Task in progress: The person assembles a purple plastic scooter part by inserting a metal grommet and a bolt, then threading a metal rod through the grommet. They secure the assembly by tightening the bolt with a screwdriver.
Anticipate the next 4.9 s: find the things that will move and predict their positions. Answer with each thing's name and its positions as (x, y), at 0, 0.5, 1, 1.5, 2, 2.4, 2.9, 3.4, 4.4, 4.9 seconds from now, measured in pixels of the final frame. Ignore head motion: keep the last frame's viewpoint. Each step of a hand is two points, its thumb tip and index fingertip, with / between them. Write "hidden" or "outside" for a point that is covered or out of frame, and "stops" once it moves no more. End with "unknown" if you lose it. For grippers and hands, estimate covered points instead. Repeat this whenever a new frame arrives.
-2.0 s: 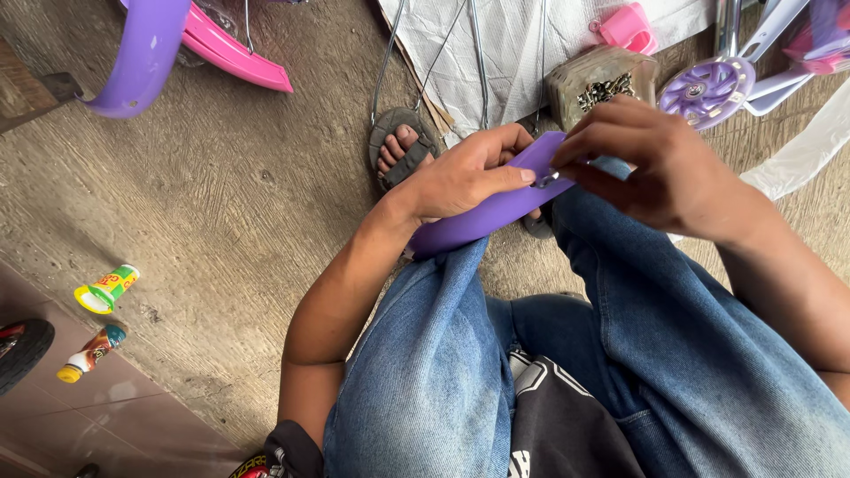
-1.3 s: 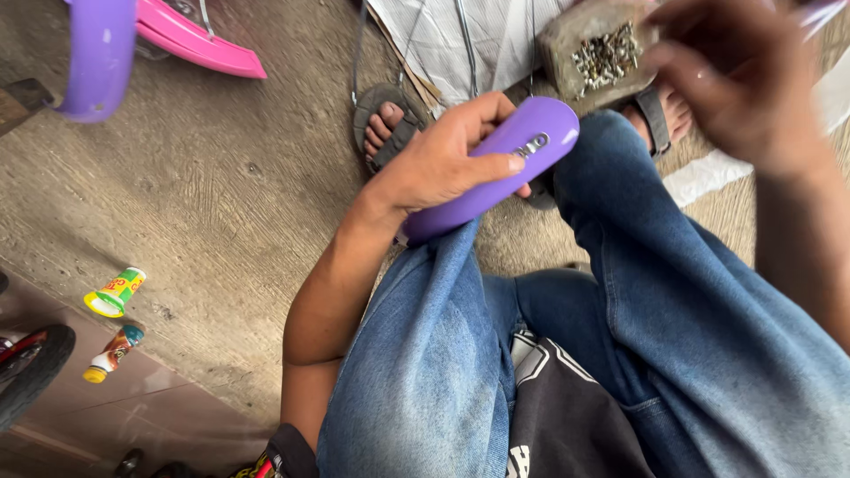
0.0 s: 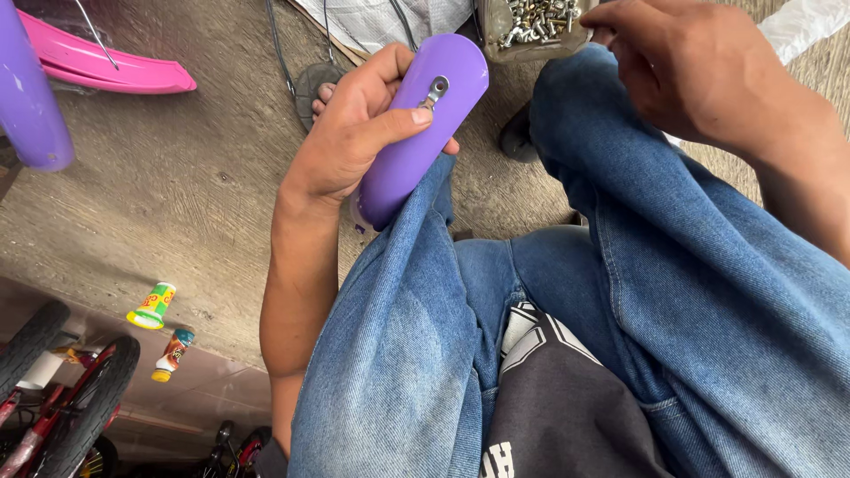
purple plastic fender: (416, 139) (425, 141) (423, 144) (423, 146) (425, 146) (421, 149) (423, 150) (428, 151) stops
small metal bracket: (434, 93) (444, 96) (443, 98) (444, 102) (452, 100) (445, 103) (448, 103) (456, 107) (461, 103) (464, 106)
left hand: (428, 114)/(438, 85) (436, 115)/(444, 89) (437, 116)/(442, 93) (438, 120)/(443, 95) (445, 120)/(449, 95) (439, 120)/(444, 96) (442, 121)/(446, 96) (448, 124)/(452, 100) (452, 121)/(456, 96) (453, 126)/(459, 98)
right hand: (622, 44)/(591, 21) (562, 34)/outside (575, 47)/(560, 15) (578, 41)/(569, 24) (559, 23)/outside (594, 57)/(573, 29) (557, 25)/outside (566, 29)/(558, 8) (550, 24)/(549, 3) (571, 22)/(571, 23)

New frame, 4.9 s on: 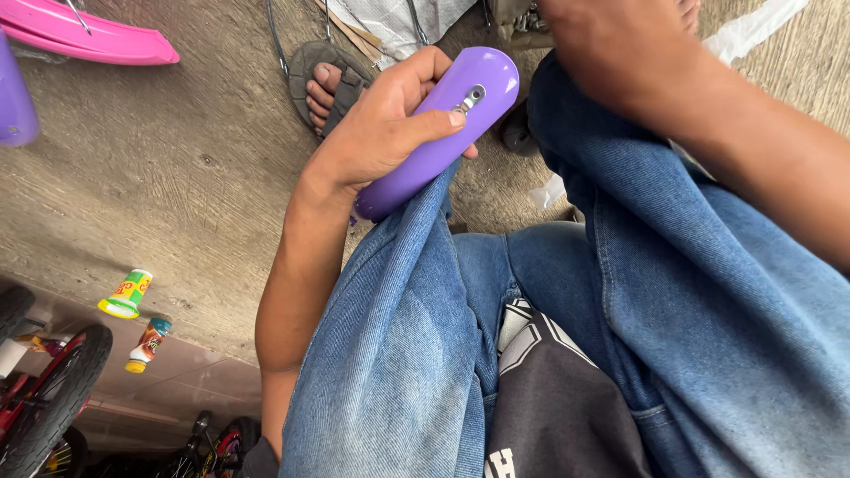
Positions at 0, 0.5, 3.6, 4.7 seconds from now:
small metal bracket: (471, 100) (457, 100) stops
right hand: (576, 21)/(575, 22) (587, 73)/(567, 35) unknown

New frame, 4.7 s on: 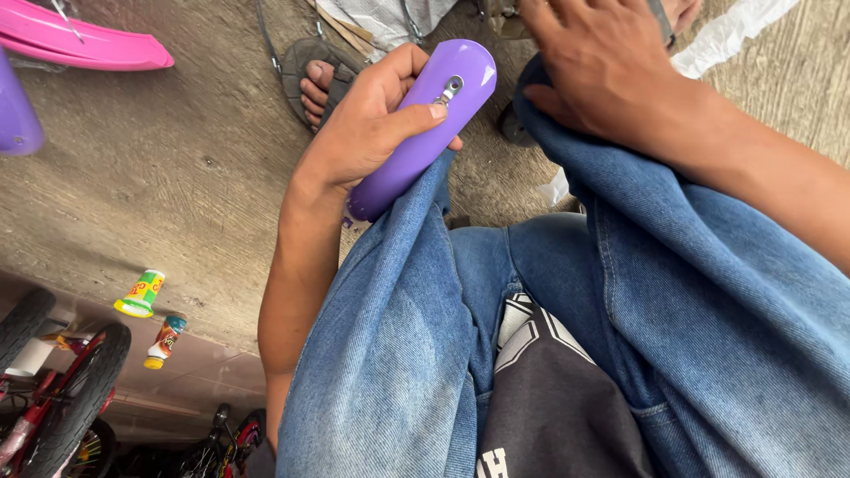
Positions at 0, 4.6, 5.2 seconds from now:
purple plastic fender: (418, 139) (436, 133) (434, 136)
small metal bracket: (449, 92) (471, 78) (467, 84)
clear plastic tub of screws: (507, 13) hidden (547, 10)
left hand: (442, 108)/(446, 86) (466, 99)/(465, 78) (460, 104)/(461, 81)

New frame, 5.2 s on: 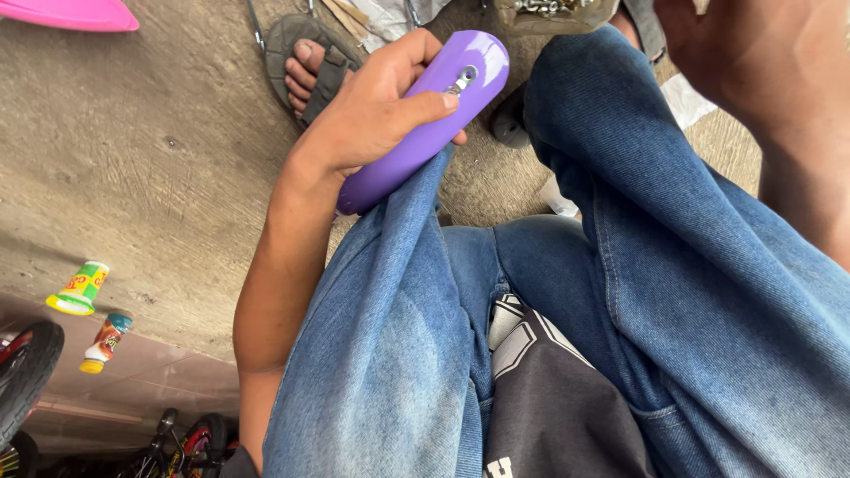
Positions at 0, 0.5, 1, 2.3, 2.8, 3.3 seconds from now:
clear plastic tub of screws: (552, 11) (551, 11) outside outside stops
right hand: (680, 23)/(683, 18) (666, 23)/(672, 18) (645, 20)/(649, 12) unknown

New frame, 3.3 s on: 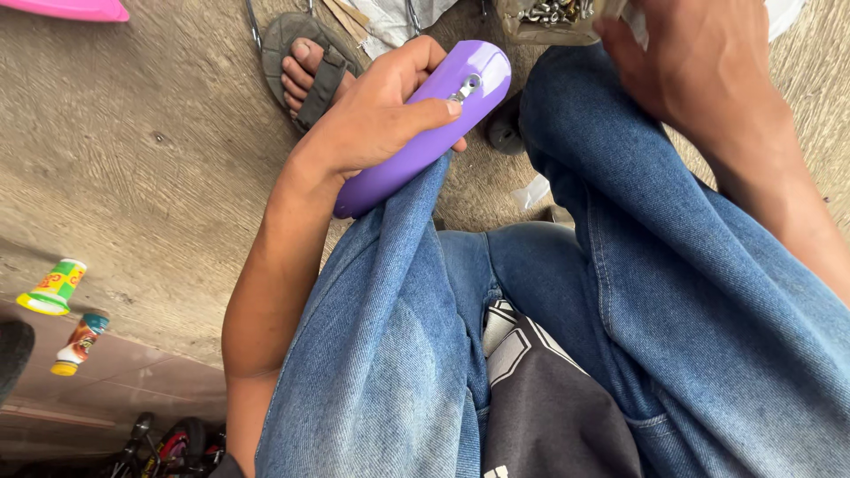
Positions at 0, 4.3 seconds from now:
right hand: (600, 41)/(617, 12) (592, 17)/(591, 3)

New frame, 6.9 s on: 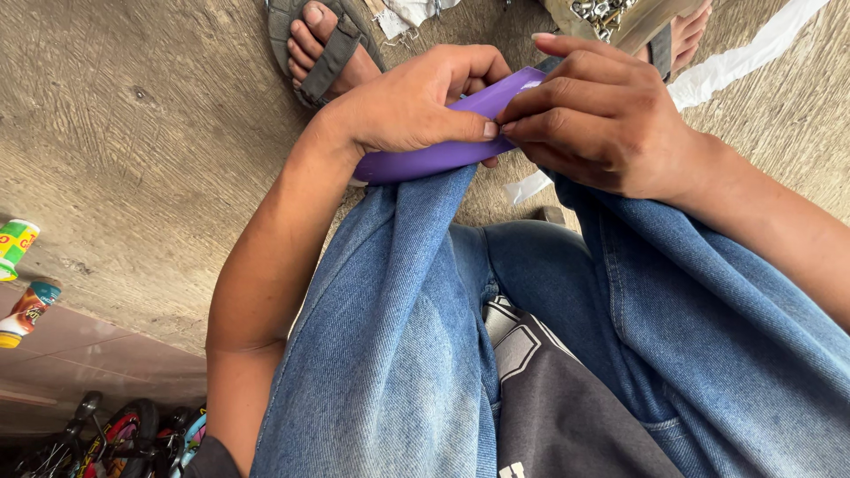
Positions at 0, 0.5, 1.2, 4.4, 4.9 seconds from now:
purple plastic fender: (449, 147) (448, 145) (451, 143) (432, 145) (435, 147)
small metal bracket: hidden hidden (507, 110) (498, 82) (504, 84)
left hand: (499, 138)/(513, 103) (496, 130)/(515, 96) (499, 125)/(515, 100) (495, 96)/(489, 72) (501, 98)/(493, 72)
right hand: (525, 148)/(519, 132) (529, 144)/(507, 120) (523, 124)/(525, 107) unknown

